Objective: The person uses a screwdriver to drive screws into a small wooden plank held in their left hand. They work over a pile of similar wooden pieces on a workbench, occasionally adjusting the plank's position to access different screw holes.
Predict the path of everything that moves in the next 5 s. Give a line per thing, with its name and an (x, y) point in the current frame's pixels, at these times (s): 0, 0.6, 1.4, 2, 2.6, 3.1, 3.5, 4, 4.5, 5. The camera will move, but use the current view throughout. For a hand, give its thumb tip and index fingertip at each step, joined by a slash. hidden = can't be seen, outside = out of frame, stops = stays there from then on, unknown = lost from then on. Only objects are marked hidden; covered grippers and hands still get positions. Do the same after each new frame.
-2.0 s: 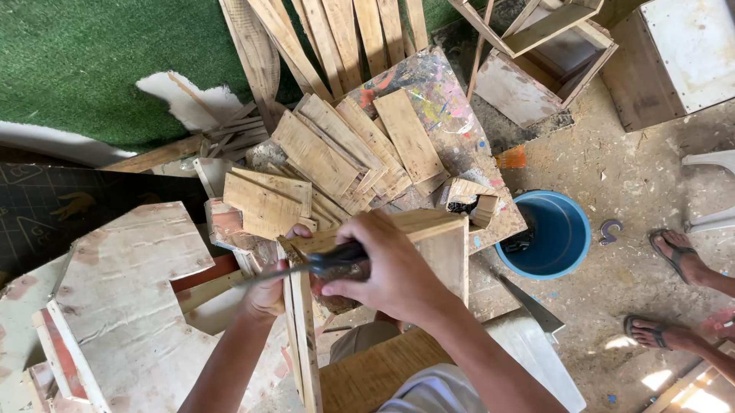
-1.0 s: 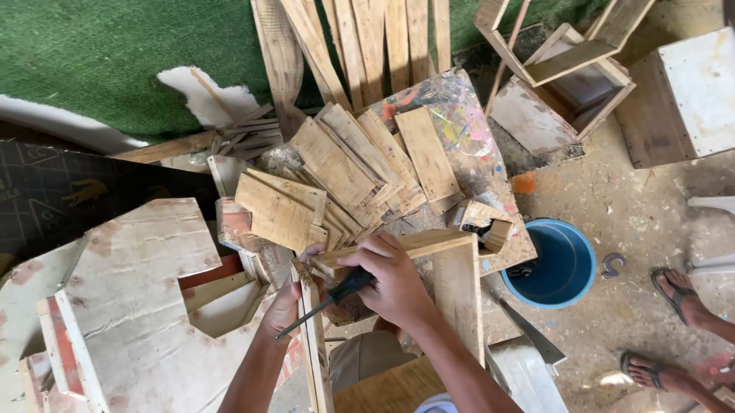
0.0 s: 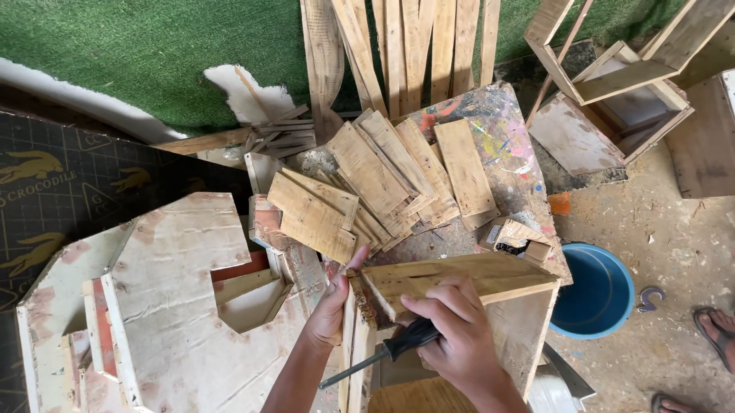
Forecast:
black-handled screwdriver: (388, 350) (388, 364) (369, 278) (431, 234) (491, 283) (438, 255) (427, 254) (415, 263) stops
wooden frame of joined planks: (442, 333) (450, 337) (425, 324) (410, 311) (420, 317) (403, 309) (396, 304) (375, 304) stops
left hand: (344, 278)/(367, 249) (350, 277)/(374, 266) (349, 250)/(366, 248) (384, 250)/(389, 250) (413, 259)/(415, 260) (386, 275)/(386, 279) (365, 275)/(363, 276) (330, 275)/(335, 292) (328, 274)/(332, 292) (339, 275)/(343, 289)
right hand: (401, 314)/(404, 300) (403, 320)/(407, 304) (391, 271)/(389, 259) (431, 261)/(433, 256) (496, 297)/(496, 304) (421, 251)/(420, 264) (410, 263)/(415, 273) (386, 264)/(396, 268) stops

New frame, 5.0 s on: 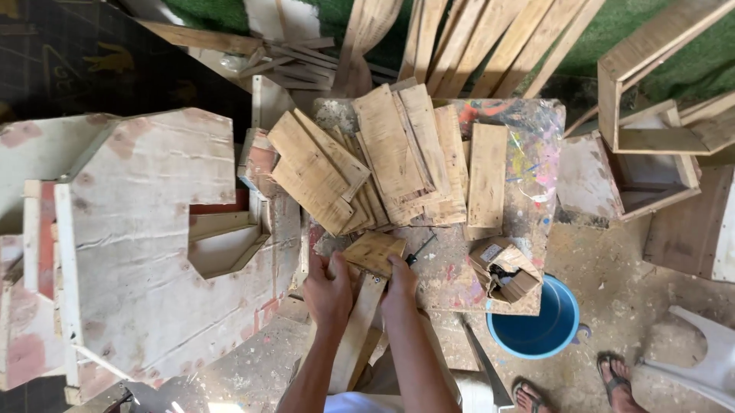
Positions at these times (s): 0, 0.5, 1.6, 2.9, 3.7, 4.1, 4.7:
black-handled screwdriver: (411, 258) (409, 258) (456, 319) (437, 306) (446, 307) (450, 306) (454, 307)
wooden frame of joined planks: (365, 293) (364, 289) (396, 294) (395, 306) stops
left hand: (338, 254)/(337, 269) (334, 252)/(338, 271) (382, 254)/(379, 262) (392, 255)/(386, 260) stops
right hand: (385, 252)/(391, 258) (388, 254)/(390, 260) (458, 339)/(460, 321) (476, 323)/(450, 315) (439, 316)/(467, 306) (444, 315)/(455, 299) (456, 317)/(467, 300)

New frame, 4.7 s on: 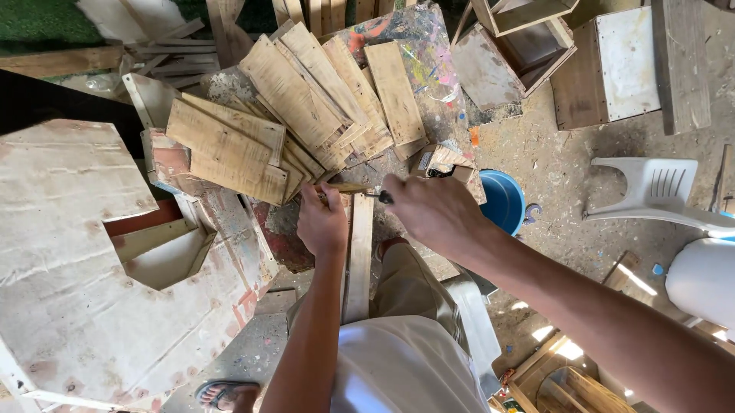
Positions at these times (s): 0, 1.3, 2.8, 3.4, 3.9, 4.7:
black-handled screwdriver: (385, 196) (422, 260) (417, 294) (425, 289) (432, 257) (441, 272)
wooden frame of joined planks: (350, 235) (365, 221) (374, 204) (375, 201) (375, 188) (381, 194)
left hand: (320, 185)/(323, 194) (356, 274)/(368, 254) (368, 216)/(366, 217) (388, 224)/(390, 220) (389, 189)/(397, 190) (401, 204)/(408, 199)
right hand: (388, 202)/(394, 187) (406, 288)/(412, 277) (418, 316)/(422, 291) (430, 311)/(436, 283) (454, 288)/(453, 261) (450, 299)/(467, 288)

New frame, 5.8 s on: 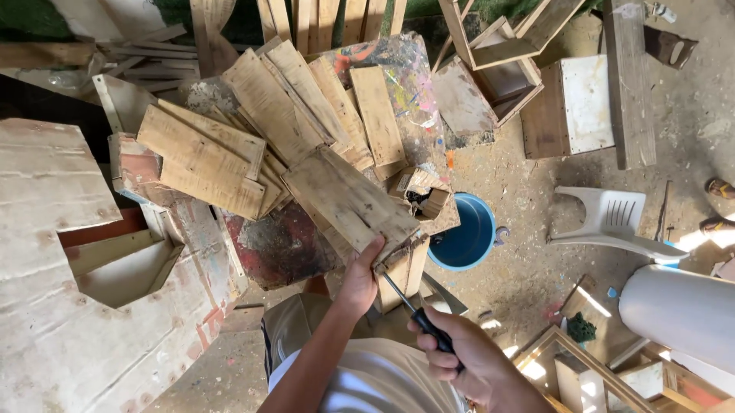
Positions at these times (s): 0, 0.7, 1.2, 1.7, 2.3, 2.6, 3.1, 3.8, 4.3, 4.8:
black-handled screwdriver: (418, 314) (411, 314) (420, 313) (421, 316) (430, 306) (430, 305) (425, 299) stops
right hand: (424, 311)/(409, 332) (413, 317)/(417, 329) (419, 317)/(419, 325) (420, 304)/(411, 328) (424, 315)/(434, 291) (430, 318)/(436, 297) (430, 308)/(431, 289) (429, 315)/(430, 297) (428, 315)/(432, 308) (431, 321)/(436, 299)

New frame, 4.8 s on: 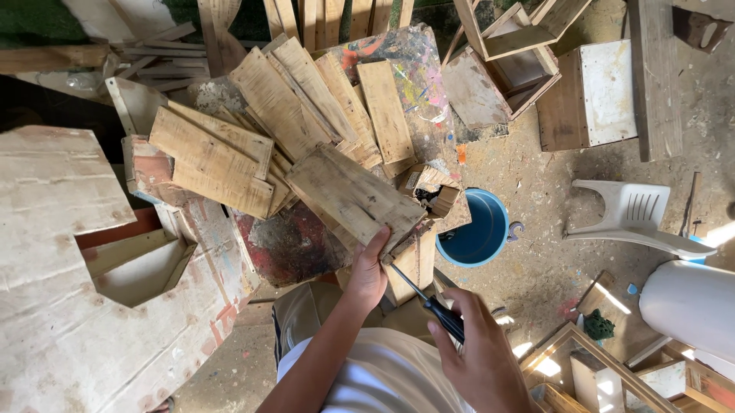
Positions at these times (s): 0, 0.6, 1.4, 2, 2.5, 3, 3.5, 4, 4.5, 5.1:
black-handled screwdriver: (430, 302) (427, 297) (427, 294) (432, 299) (443, 298) (436, 301) (439, 295) (440, 298) (429, 301) (422, 285)
left hand: (388, 230)/(389, 227) (382, 232)/(374, 220) (392, 230)/(372, 230) (396, 233)/(379, 251) (396, 237)/(373, 254) (396, 235)/(370, 261) (394, 234)/(375, 234) (392, 234)/(375, 234) (387, 233)/(383, 222) (374, 231)/(380, 224)
right hand: (436, 323)/(441, 301) (440, 310)/(440, 310) (432, 298)/(442, 312) (440, 305)/(448, 317) (444, 316)/(456, 313) (434, 310)/(443, 321) (443, 307)/(446, 300) (441, 312)/(446, 298) (431, 312)/(439, 294) (458, 306)/(447, 302)

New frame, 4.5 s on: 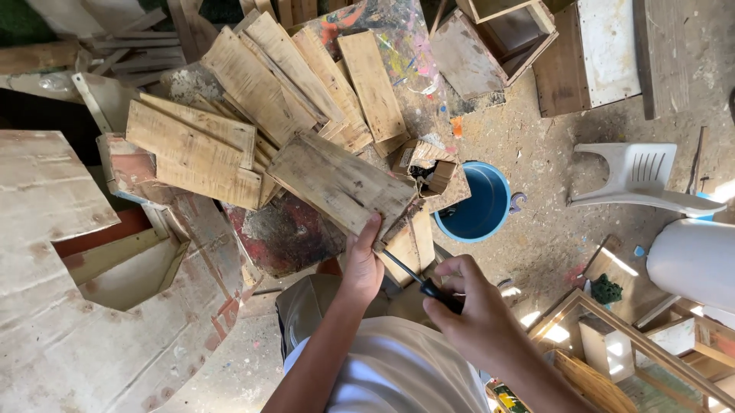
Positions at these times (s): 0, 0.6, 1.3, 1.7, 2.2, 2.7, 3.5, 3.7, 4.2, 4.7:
black-handled screwdriver: (425, 286) (414, 271) (415, 286) (433, 279) (436, 271) (425, 284) (389, 229) (377, 227) (396, 278) (397, 280)
wooden frame of joined planks: (355, 198) (351, 204) (350, 199) (358, 196) (357, 194) (355, 194) (321, 217) (318, 224) (320, 244) (315, 241)
left hand: (378, 217)/(374, 206) (364, 217)/(371, 208) (371, 213)/(364, 201) (387, 212)/(382, 205) (384, 214)/(361, 221) (384, 216)/(371, 199) (317, 223)/(284, 218) (317, 210)/(282, 175) (365, 237)/(337, 260) (364, 236)/(340, 261)
right hand: (427, 298)/(436, 278) (454, 290)/(441, 287) (425, 317)/(439, 296) (446, 303)/(458, 279) (453, 268)/(446, 290) (428, 301)/(439, 301) (369, 240)/(381, 220) (359, 235)/(362, 235) (379, 287)/(375, 269) (378, 295)/(378, 274)

